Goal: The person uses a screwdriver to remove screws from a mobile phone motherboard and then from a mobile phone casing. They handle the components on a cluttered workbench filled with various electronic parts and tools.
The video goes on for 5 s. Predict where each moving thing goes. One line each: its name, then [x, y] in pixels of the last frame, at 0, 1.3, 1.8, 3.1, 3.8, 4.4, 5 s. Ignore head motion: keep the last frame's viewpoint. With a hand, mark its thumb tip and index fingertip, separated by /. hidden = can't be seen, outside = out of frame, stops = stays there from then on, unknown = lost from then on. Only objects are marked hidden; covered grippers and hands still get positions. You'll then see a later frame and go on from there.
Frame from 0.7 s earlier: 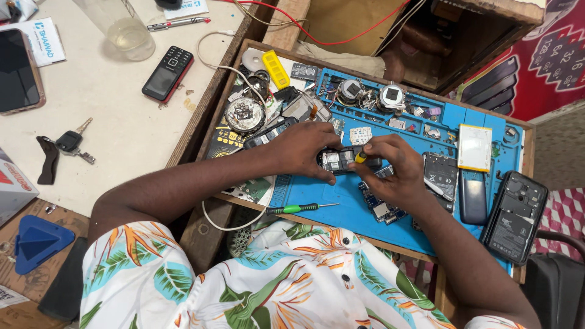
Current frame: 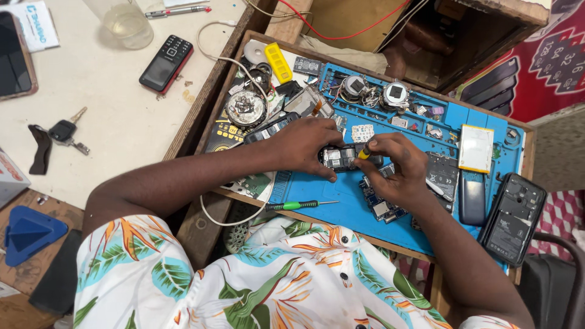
yellow and black screwdriver: [366, 152] [362, 152] [363, 154] [369, 147] [350, 169] [353, 168] [348, 172]
left hand: [330, 183]/[336, 147] [330, 183]/[336, 149] [330, 183]/[336, 148] [328, 184]/[347, 149] [327, 187]/[345, 154] stops
right hand: [356, 163]/[372, 143] [365, 158]/[371, 138] [361, 164]/[368, 144] [363, 160]/[390, 139] [348, 179]/[362, 163] [347, 179]/[367, 161] [346, 187]/[358, 169]

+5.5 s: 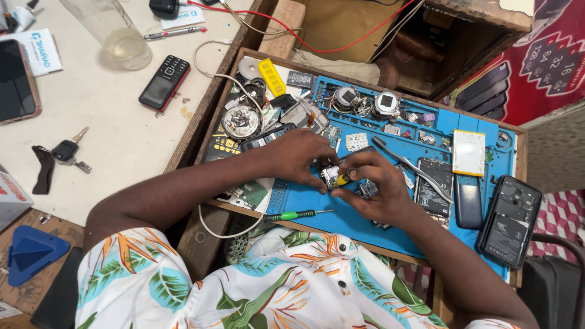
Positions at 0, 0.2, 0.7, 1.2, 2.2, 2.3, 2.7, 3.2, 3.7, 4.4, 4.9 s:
yellow and black screwdriver: [345, 178] [344, 175] [348, 173] [350, 170] [344, 168] [342, 171] [342, 177] [342, 175] [344, 174] [380, 160] [390, 159]
left hand: [322, 196]/[330, 166] [320, 195]/[330, 166] [317, 191]/[335, 167] [318, 188]/[336, 168] [320, 188]/[333, 166] [320, 189]/[333, 167] [318, 190]/[334, 168] [318, 189]/[332, 168] [318, 190]/[332, 169] [343, 200]/[341, 158] [339, 194]/[338, 158]
right hand: [340, 190]/[355, 174] [344, 187]/[356, 170] [345, 187]/[363, 167] [346, 180]/[368, 167] [341, 180]/[358, 163] [341, 182]/[356, 167] [335, 186]/[355, 174] [336, 184]/[351, 170] [341, 184]/[358, 172] [369, 170]/[399, 156] [377, 164]/[404, 152]

